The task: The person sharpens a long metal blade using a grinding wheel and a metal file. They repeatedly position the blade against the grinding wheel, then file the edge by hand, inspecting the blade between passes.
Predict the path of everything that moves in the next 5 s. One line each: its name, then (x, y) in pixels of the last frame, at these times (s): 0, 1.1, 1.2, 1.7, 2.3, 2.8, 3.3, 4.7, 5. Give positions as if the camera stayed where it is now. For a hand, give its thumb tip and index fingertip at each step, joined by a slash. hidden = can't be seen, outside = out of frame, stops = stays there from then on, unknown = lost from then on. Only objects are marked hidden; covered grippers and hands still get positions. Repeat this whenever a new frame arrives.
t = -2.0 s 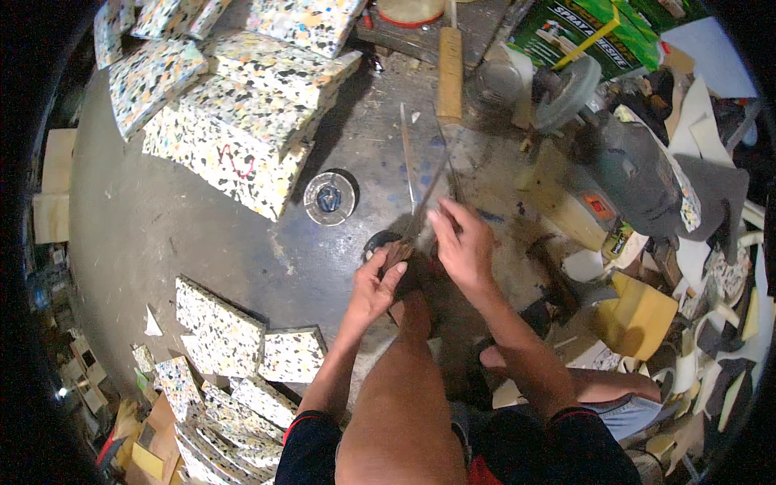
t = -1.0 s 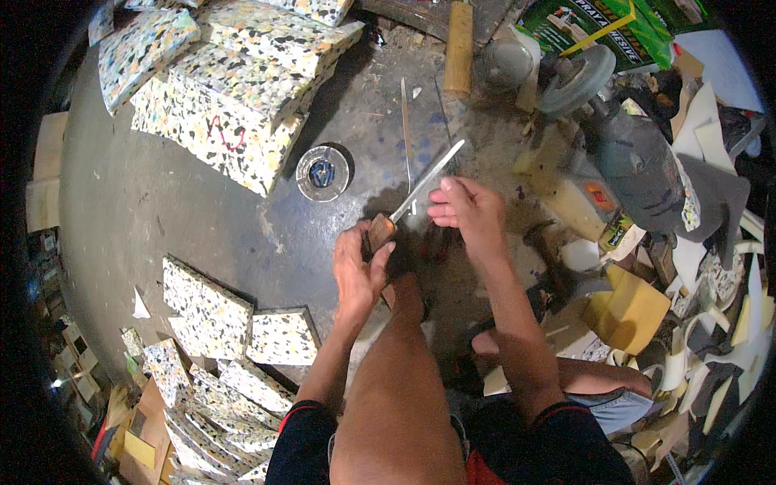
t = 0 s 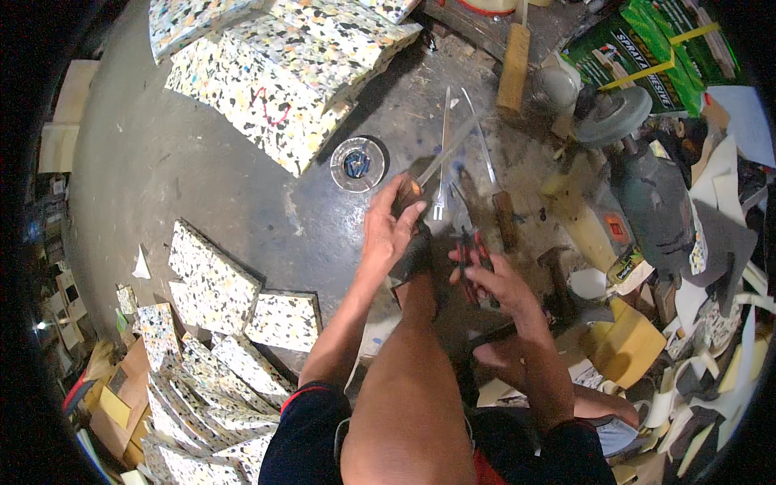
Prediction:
dark wooden knife handle: (409, 195) (440, 154) (451, 152) (415, 162) (426, 149) (416, 144) (418, 148) (423, 151) (430, 144)
short narrow metal blade: (446, 150) (360, 145) (352, 149) (316, 127) (399, 77) (393, 94) (392, 101) (394, 93) (401, 78)
red and black pliers: (469, 242) (416, 216) (403, 201) (350, 185) (374, 147) (369, 145) (368, 151) (374, 151) (378, 145)
hammer with wooden handle: (558, 276) (558, 276) (558, 276) (558, 276) (555, 265) (472, 168) (447, 125) (458, 123) (461, 134)
left hand: (417, 205)/(402, 179) (387, 196)/(385, 187) (402, 219)/(395, 215) (369, 195)/(347, 199) (355, 159)/(346, 149) (352, 163)/(343, 150) (352, 167)/(346, 155) (360, 168)/(353, 160) (366, 170)/(359, 163)
right hand: (468, 270)/(458, 251) (400, 251)/(401, 241) (385, 253)/(392, 232) (477, 269)/(492, 246) (553, 282)/(565, 267) (487, 218)/(495, 169) (464, 196)/(471, 129) (477, 210)/(481, 145) (479, 217)/(479, 157)

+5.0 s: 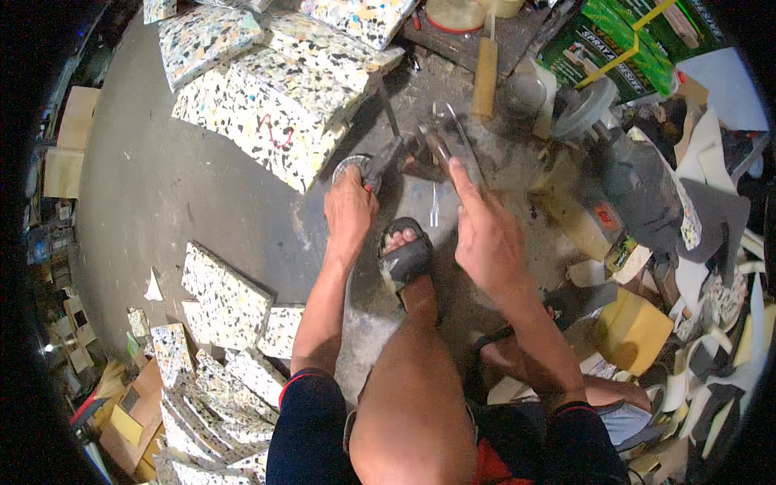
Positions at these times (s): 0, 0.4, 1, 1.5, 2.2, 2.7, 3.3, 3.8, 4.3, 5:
dark wooden knife handle: (421, 167) (433, 180) (453, 201) (470, 220) (470, 220) (457, 218) (431, 216) (379, 211) (387, 202) (391, 197)
short narrow metal blade: (389, 110) (374, 106) (396, 144) (527, 80) hidden hidden hidden hidden hidden hidden
long metal blade with forked tang: (435, 184) (435, 184) (435, 184) (435, 184) (435, 184) (435, 184) (435, 184) (435, 184) (421, 164) (416, 174)
red and black pliers: (373, 171) (371, 170) (396, 199) (371, 222) (353, 244) (342, 259) stops
hammer with wooden handle: (443, 154) (454, 218) (470, 257) (479, 282) stops
left hand: (365, 195)/(358, 189) (363, 192)/(355, 185) (409, 211)/(395, 217) (362, 245)/(351, 241) (372, 254)/(357, 248) (442, 220)/(445, 197) (421, 231)/(413, 214) (392, 211)/(379, 203) (397, 215)/(383, 185) (412, 210)/(392, 183)
right hand: (465, 225)/(459, 172) (468, 261)/(464, 222) (435, 203)/(435, 202) (542, 156)/(527, 165) (530, 58)/(529, 56) (498, 122)/(503, 106) (458, 176)/(462, 175) (438, 180)/(441, 179) stops

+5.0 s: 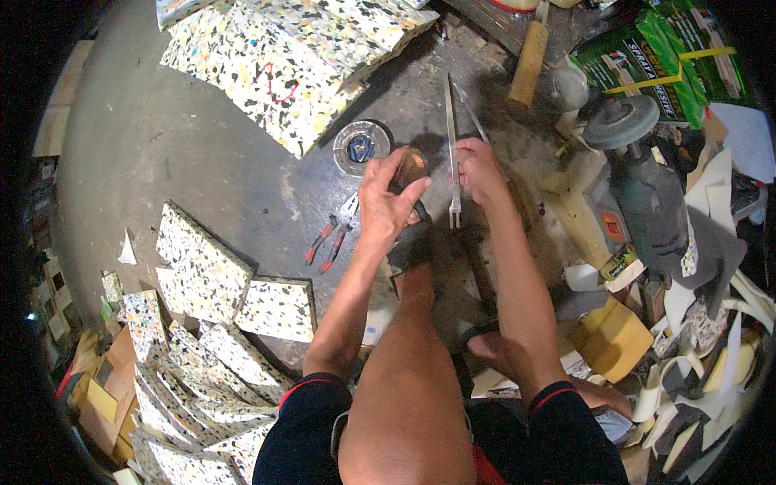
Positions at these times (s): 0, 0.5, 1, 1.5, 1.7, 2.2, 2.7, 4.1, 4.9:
dark wooden knife handle: (409, 169) (421, 176) (418, 186) (434, 189) (448, 193) (459, 189) (459, 184) (458, 192) (455, 193)
long metal blade with forked tang: (452, 149) (469, 129) (508, 96) (587, 93) (575, 78) (582, 88) (577, 83) (570, 86) (569, 96)
left hand: (425, 184)/(406, 151) (424, 189)/(412, 152) (421, 188)/(411, 151) (424, 176)/(436, 164) (437, 181)/(448, 164) (441, 191)/(448, 167) (443, 185)/(449, 164) (441, 188)/(447, 166) (442, 190)/(445, 172)
right hand: (452, 150)/(450, 147) (455, 152)/(463, 144) (493, 136)/(492, 133) (566, 102)/(562, 92) (576, 61)/(568, 49) (574, 68)/(571, 57) (551, 72)/(554, 70) (554, 72)/(552, 79) (537, 95)/(539, 104)

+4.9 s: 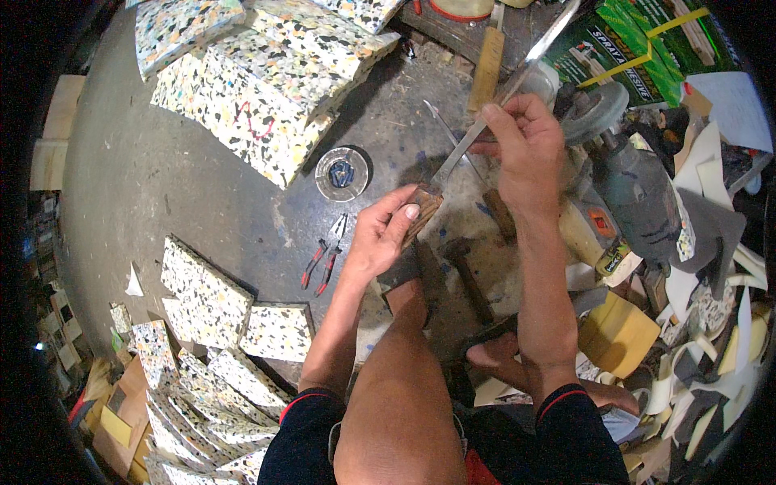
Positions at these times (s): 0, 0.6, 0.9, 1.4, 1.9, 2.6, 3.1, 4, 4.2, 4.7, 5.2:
dark wooden knife handle: (421, 211) (417, 212) (414, 216) (415, 219) (407, 219) (399, 214) (413, 224) (403, 217) (402, 220) (408, 212) (390, 236)
long metal blade with forked tang: (497, 102) (476, 106) (473, 112) (463, 116) (449, 102) (446, 100) (442, 110) (444, 111) (445, 116) (458, 102) (598, 78)
left hand: (414, 208)/(418, 190) (411, 211)/(412, 196) (408, 214)/(408, 200) (408, 219)/(406, 203) (399, 211)/(407, 202) (417, 223)/(397, 196) (426, 232)/(409, 200) (417, 224)/(404, 200) (417, 226)/(404, 203) (424, 221)/(402, 191) (410, 235)/(389, 216)
right hand: (487, 104)/(491, 113) (460, 114)/(465, 121) (455, 121)/(460, 128) (447, 128)/(456, 137) (435, 118)/(440, 123) (430, 123)/(439, 129) (431, 126)/(442, 135) (429, 127)/(441, 136) (431, 131)/(439, 141) (440, 114)/(446, 124) (611, 54)/(604, 65)

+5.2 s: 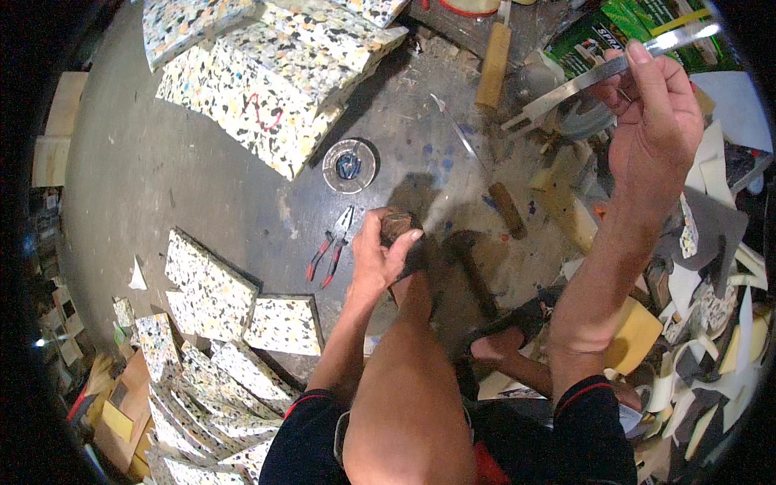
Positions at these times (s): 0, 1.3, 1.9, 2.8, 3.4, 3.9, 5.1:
dark wooden knife handle: (396, 227) (412, 194) (414, 188) (414, 190) (415, 182) (417, 187) (407, 192)
long metal blade with forked tang: (604, 73) (552, 97) (538, 87) (531, 90) (553, 96) (534, 102) (546, 111)
left hand: (416, 226)/(395, 207) (434, 202)/(405, 173) (434, 197)/(409, 163) (433, 197)/(415, 162) (434, 191)/(414, 156) (438, 198)/(415, 161) (417, 206)/(392, 176)
right hand: (616, 50)/(609, 61) (522, 103)/(528, 117) (510, 95)/(515, 109) (513, 90)/(517, 105) (497, 111)/(509, 123) (485, 119)/(493, 130) (534, 110)/(530, 123)

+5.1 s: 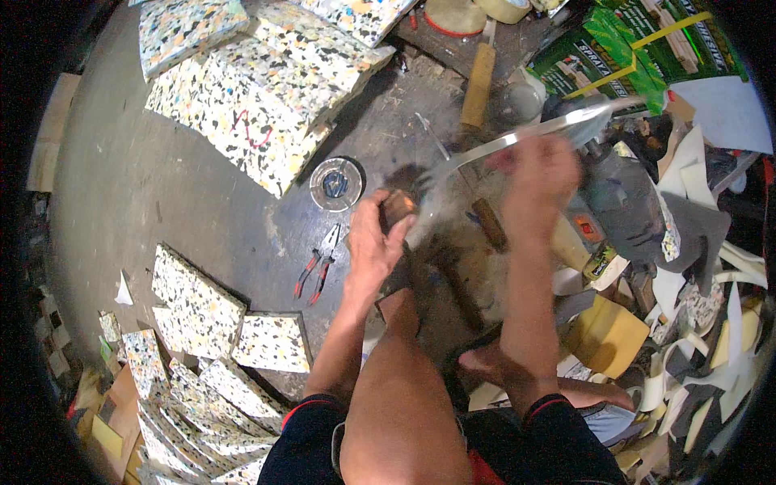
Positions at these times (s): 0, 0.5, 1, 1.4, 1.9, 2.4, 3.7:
dark wooden knife handle: (398, 209) (412, 231) (419, 230) (420, 228) (421, 226) (421, 223) (429, 232)
long metal blade with forked tang: (533, 131) (545, 114) (542, 118) (545, 121) (548, 124) (501, 111) (420, 114)
left hand: (408, 222)/(384, 193) (406, 229)/(414, 203) (413, 231)/(415, 203) (416, 234)/(416, 202) (415, 231)/(418, 204) (415, 220)/(418, 199) (418, 216)/(424, 208)
right hand: (522, 130)/(518, 143) (534, 121)/(524, 114) (536, 120)/(529, 118) (537, 128)/(530, 123) (529, 135)/(530, 128) (465, 145)/(473, 153) (435, 265)/(436, 255)

